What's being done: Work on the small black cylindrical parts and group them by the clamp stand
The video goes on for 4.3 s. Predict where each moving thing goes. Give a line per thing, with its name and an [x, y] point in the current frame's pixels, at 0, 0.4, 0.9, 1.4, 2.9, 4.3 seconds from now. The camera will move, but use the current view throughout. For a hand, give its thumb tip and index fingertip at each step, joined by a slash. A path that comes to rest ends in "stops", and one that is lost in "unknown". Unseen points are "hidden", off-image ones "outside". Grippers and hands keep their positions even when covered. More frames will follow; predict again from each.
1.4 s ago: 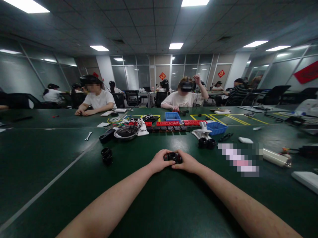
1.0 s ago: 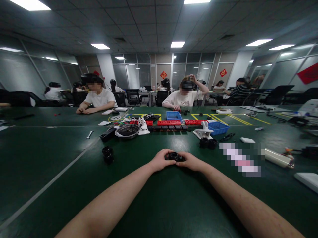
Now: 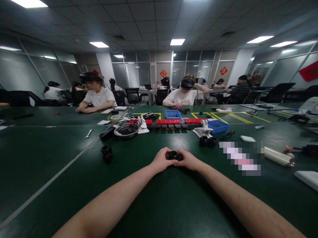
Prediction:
left hand: [177, 162]/[173, 154] [174, 160]/[168, 145] [175, 163]/[172, 152] [174, 161]/[171, 155] [174, 168]/[171, 151] [179, 168]/[171, 155]
right hand: [175, 164]/[177, 159] [180, 167]/[178, 155] [174, 158]/[173, 145] [173, 158]/[170, 150] [178, 160]/[175, 147] [173, 165]/[176, 153]

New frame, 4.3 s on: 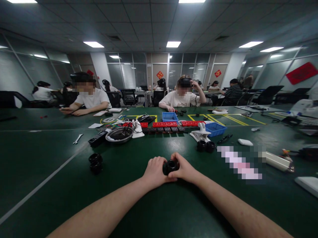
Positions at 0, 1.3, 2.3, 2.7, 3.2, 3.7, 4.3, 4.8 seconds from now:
black cylindrical part: [171, 168] [172, 167] [168, 163] [166, 161] [166, 161] [168, 161] [166, 158] [167, 162]
left hand: [176, 179]/[167, 164] [171, 173]/[172, 157] [170, 168]/[168, 158] [170, 168]/[168, 157] [170, 167]/[169, 157] [170, 167]/[170, 157] [169, 162]/[165, 156] [169, 168]/[168, 158]
right hand: [169, 176]/[173, 161] [180, 177]/[171, 166] [173, 172]/[172, 158] [175, 153]/[179, 157] [175, 156]/[176, 157] [173, 170]/[169, 165] [165, 165]/[169, 160] [170, 171]/[165, 162]

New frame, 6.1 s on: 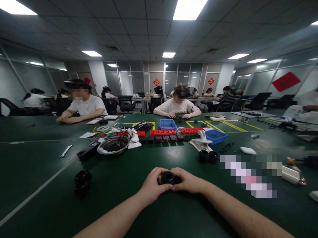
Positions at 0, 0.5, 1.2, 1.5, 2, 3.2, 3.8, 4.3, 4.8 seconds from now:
right hand: [172, 190]/[168, 181] [171, 190]/[168, 180] [165, 188]/[170, 175] [171, 188]/[169, 180] [174, 189]/[169, 181] [173, 191]/[168, 181] [167, 189]/[172, 179] [174, 189]/[169, 179] [174, 188]/[170, 180]

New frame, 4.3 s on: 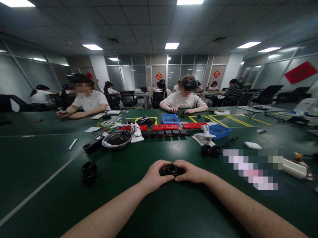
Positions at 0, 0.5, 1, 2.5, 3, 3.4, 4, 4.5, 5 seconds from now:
right hand: [176, 181]/[172, 172] [176, 180]/[172, 173] [169, 176]/[176, 172] [169, 177]/[175, 171] [174, 178]/[171, 172] [175, 179]/[171, 171] [171, 181]/[175, 172] [171, 186]/[170, 165] [175, 180]/[170, 172]

